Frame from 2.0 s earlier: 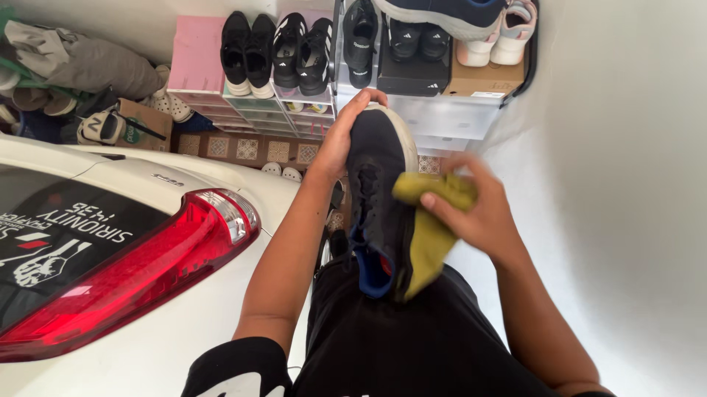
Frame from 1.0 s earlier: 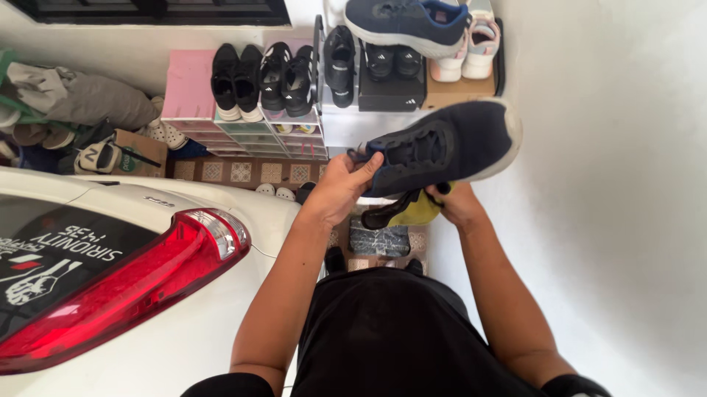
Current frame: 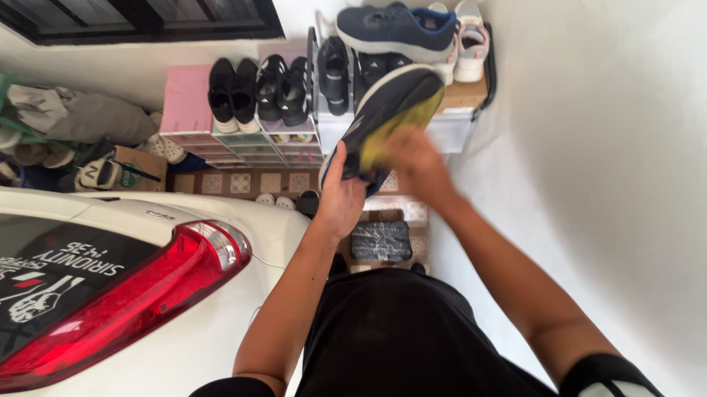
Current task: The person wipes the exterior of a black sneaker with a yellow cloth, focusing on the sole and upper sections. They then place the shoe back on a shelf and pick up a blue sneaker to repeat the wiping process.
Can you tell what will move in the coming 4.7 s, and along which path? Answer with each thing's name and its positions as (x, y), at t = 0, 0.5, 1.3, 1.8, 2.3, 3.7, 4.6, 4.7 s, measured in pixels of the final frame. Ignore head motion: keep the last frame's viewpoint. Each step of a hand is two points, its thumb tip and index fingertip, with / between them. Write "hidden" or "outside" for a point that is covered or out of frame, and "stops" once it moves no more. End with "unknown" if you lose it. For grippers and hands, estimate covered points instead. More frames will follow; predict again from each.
navy sneaker with white sole: (376, 116) (372, 140) (364, 142) (371, 150) (383, 157) (387, 149) (335, 118) (332, 119)
yellow cloth: (395, 132) (411, 113) (392, 118) (438, 105) (435, 115) (397, 75) (376, 185) (384, 202)
left hand: (337, 147)/(370, 139) (324, 154)/(368, 150) (320, 169)/(367, 155) (339, 175)/(382, 165) (344, 165)/(383, 157) (316, 143)/(379, 130) (292, 135)/(323, 120) (293, 133)/(321, 119)
right hand: (388, 158)/(383, 146) (411, 115)/(415, 105) (404, 127)/(401, 120) (432, 109)/(430, 95) (410, 143)/(406, 135) (399, 92)/(403, 73) (368, 213)/(357, 183) (386, 220)/(379, 194)

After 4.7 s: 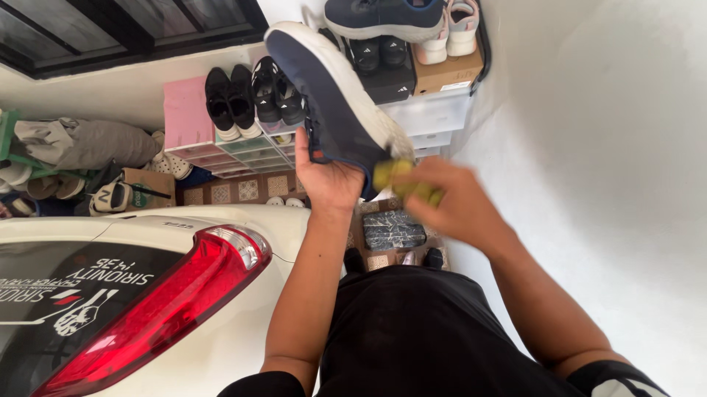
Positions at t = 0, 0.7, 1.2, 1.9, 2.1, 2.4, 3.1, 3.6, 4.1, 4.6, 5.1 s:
navy sneaker with white sole: (337, 108) (335, 98) (365, 96) (399, 122) (388, 113) (399, 114) (385, 139) (400, 139) (397, 138) (397, 127) (381, 134)
yellow cloth: (402, 180) (418, 177) (422, 129) (432, 61) (421, 112) (474, 74) (453, 91) (486, 92) (449, 104) (481, 118) (441, 123)
left hand: (300, 129)/(326, 110) (310, 120)/(327, 103) (335, 121)/(361, 103) (354, 133)/(392, 121) (348, 135)/(381, 121) (366, 141)/(380, 133) (429, 154)/(425, 143) (435, 167)/(428, 158) (429, 168)/(422, 160) (407, 158)/(406, 148) (405, 172)/(399, 165)
right hand: (407, 197)/(396, 172) (443, 170)/(437, 158) (431, 153)/(432, 124) (438, 87)/(438, 53) (426, 122)/(428, 105) (475, 81)/(484, 64) (437, 123)/(430, 92) (455, 107)/(449, 80) (455, 114)/(455, 86) (479, 119)/(479, 98) (455, 138)/(446, 113)

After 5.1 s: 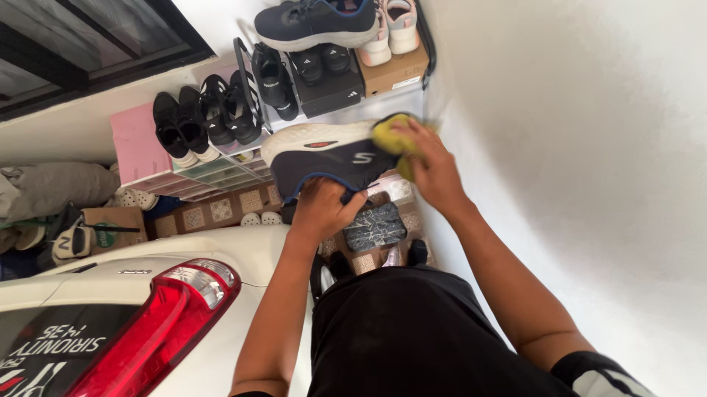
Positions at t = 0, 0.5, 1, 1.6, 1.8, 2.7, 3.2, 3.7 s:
navy sneaker with white sole: (334, 158) (332, 175) (358, 194) (355, 143) (377, 186) (347, 184) (333, 157) (340, 147)
yellow cloth: (394, 139) (375, 197) (349, 152) (353, 163) (356, 112) (350, 153) (374, 102) (354, 114)
left hand: (364, 196)/(358, 187) (318, 151)/(316, 146) (345, 177)/(348, 155) (358, 180)/(358, 155) (372, 183)/(367, 157) (320, 134)/(339, 129) (355, 145)/(364, 149) (340, 135)/(360, 124)
right hand: (412, 152)/(397, 129) (375, 186)/(369, 174) (360, 172)/(348, 147) (368, 165)/(355, 148) (361, 126)/(354, 107) (352, 169)/(346, 149) (374, 116)/(373, 102) (374, 136)/(360, 113)

